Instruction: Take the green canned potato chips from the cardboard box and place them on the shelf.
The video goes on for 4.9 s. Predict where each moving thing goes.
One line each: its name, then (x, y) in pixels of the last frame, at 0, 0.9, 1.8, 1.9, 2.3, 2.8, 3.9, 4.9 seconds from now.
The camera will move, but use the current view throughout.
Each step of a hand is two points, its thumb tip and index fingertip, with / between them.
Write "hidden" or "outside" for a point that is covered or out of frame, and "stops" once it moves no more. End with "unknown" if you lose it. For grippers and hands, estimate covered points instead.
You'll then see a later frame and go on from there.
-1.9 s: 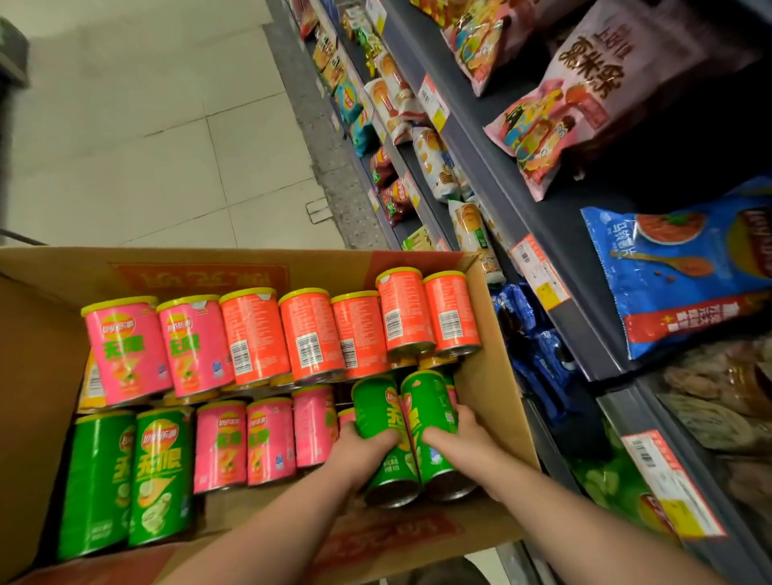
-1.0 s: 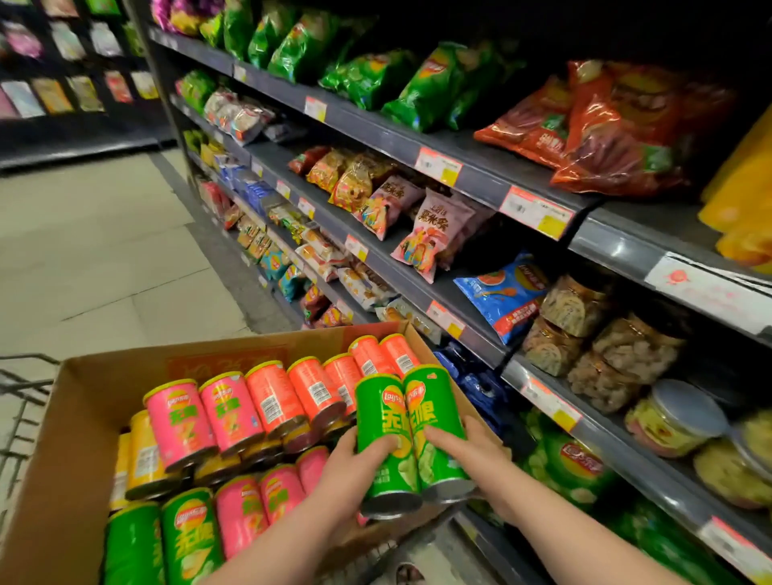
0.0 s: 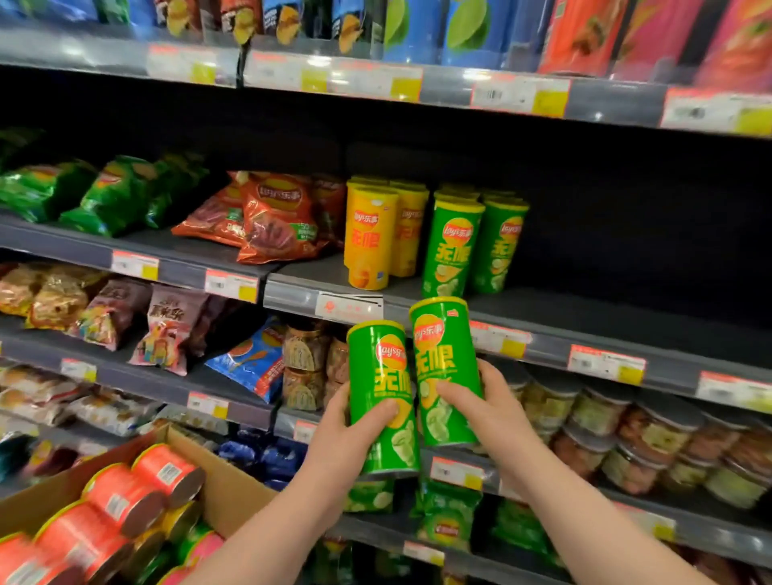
green potato chip can: (446, 372) (502, 261) stops
green potato chip can: (382, 398) (417, 329) (568, 290) (591, 276) (576, 257) (548, 245) stops
left hand: (396, 404)/(382, 379) (429, 339)/(398, 311) (580, 311)/(534, 277) (590, 307)/(551, 277) (530, 341)/(521, 330) (529, 341)/(525, 325) (512, 392)/(489, 371) outside
right hand: (433, 383)/(450, 356) (489, 280)/(514, 248) (549, 300)/(544, 280) (579, 288)/(565, 269) (557, 268)/(568, 249) (533, 272)/(546, 248) (544, 334)/(540, 315) outside

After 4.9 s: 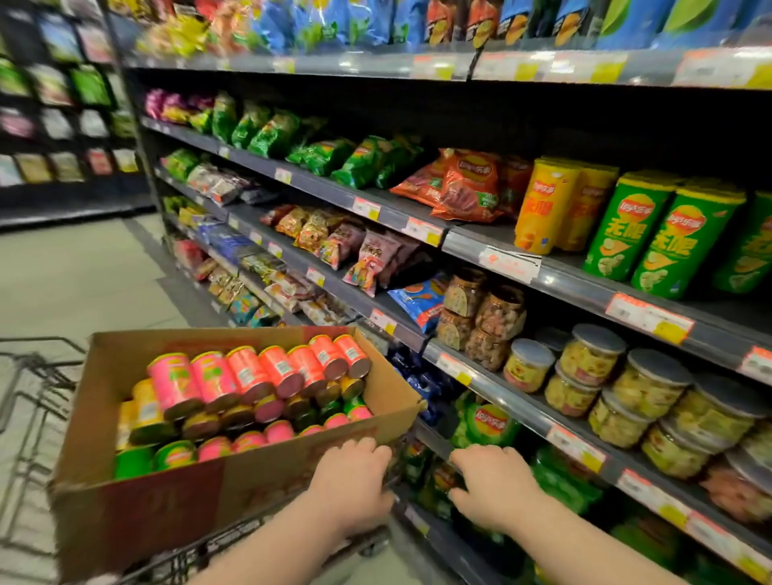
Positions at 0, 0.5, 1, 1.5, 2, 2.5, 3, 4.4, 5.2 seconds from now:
green potato chip can: (176, 456) (176, 456) (176, 456) (176, 456) (176, 470) (171, 469) (206, 448) (238, 400) (324, 408)
green potato chip can: (134, 462) (134, 462) (134, 462) (134, 462) (132, 474) (127, 480) (150, 493) (188, 447) (273, 419)
left hand: (392, 488)/(385, 453) (264, 523)/(252, 485) (188, 460)/(179, 439) (171, 458)/(150, 448) (166, 472)/(132, 470) (158, 480)/(130, 481) (158, 476)/(140, 483) (195, 419)/(175, 442) (273, 411)/(270, 410)
right hand: (449, 485)/(454, 466) (328, 508)/(337, 484) (232, 445)/(233, 433) (209, 453)/(211, 450) (159, 503)/(185, 488) (148, 498)/(190, 478) (201, 454)/(219, 453) (235, 416)/(248, 407) (314, 428)/(331, 405)

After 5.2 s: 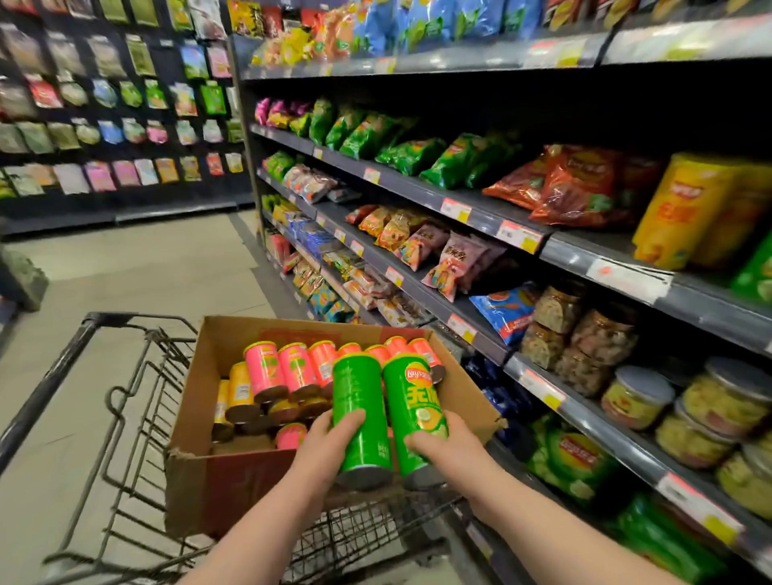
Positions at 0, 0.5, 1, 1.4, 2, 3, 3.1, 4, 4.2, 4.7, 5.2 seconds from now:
green potato chip can: (416, 420) (532, 436) outside outside outside outside outside stops
green potato chip can: (361, 420) (467, 429) (710, 427) outside outside outside outside outside outside outside outside
left hand: (362, 413)/(359, 411) (466, 420)/(460, 413) (693, 415)/(686, 407) outside outside outside outside outside outside outside outside
right hand: (403, 438)/(419, 415) (520, 463)/(537, 429) outside outside outside outside outside outside outside outside outside

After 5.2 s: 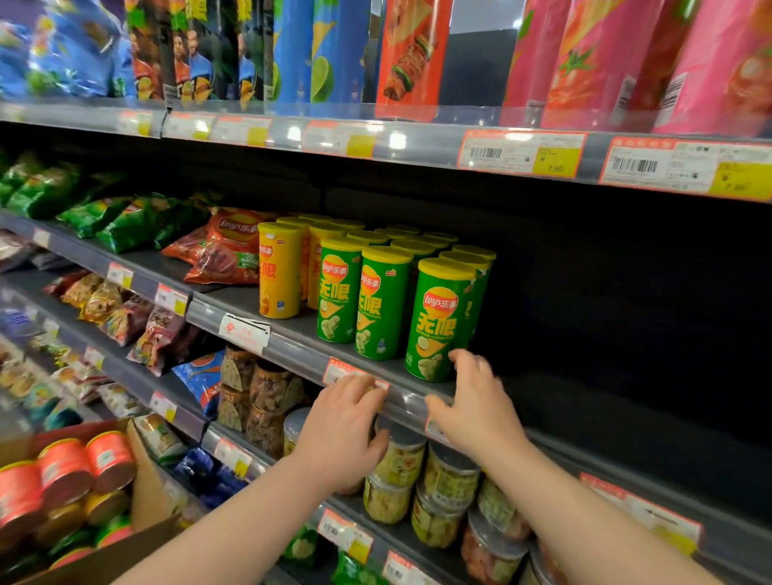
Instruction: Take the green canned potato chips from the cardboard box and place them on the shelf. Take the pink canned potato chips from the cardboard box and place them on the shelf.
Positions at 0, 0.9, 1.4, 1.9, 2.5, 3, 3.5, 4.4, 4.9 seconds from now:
left hand: (383, 435)/(378, 412) outside outside outside outside outside outside outside outside
right hand: (428, 390)/(447, 347) outside/(287, 562) outside outside outside outside outside outside outside

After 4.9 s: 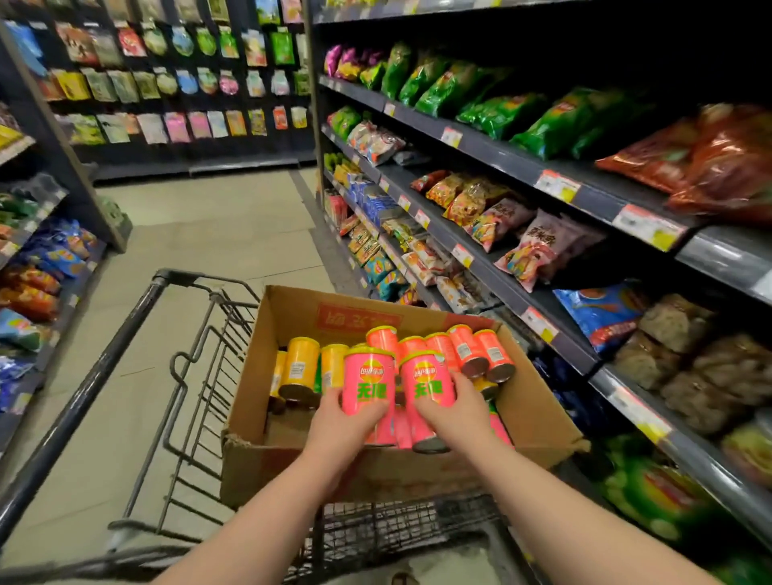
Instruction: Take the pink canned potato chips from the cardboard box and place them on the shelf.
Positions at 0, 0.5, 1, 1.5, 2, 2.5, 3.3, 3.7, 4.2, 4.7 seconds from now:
pink potato chip can: (428, 399) (650, 528) outside hidden hidden outside hidden hidden hidden hidden
pink potato chip can: (368, 396) (565, 507) outside hidden hidden outside hidden hidden hidden hidden
left hand: (387, 400)/(361, 388) (589, 520)/(550, 489) outside unknown
right hand: (409, 399)/(438, 370) (625, 526)/(671, 486) outside unknown

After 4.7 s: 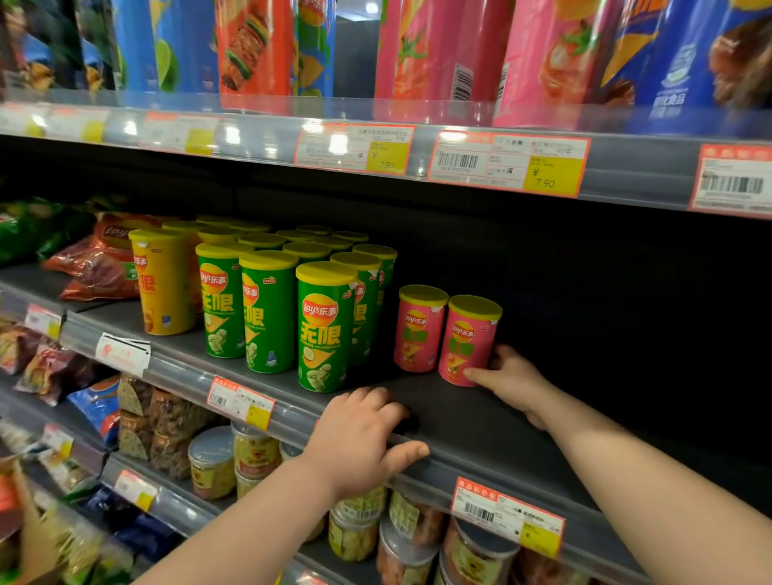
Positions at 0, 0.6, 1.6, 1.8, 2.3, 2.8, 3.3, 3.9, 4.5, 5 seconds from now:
pink potato chip can: (468, 340) (480, 352) hidden hidden hidden hidden hidden hidden hidden hidden
left hand: (428, 435)/(397, 427) (396, 507)/(381, 441) outside outside outside outside outside outside outside outside
right hand: (462, 371)/(480, 346) (397, 504)/(391, 459) outside outside outside outside outside outside outside outside

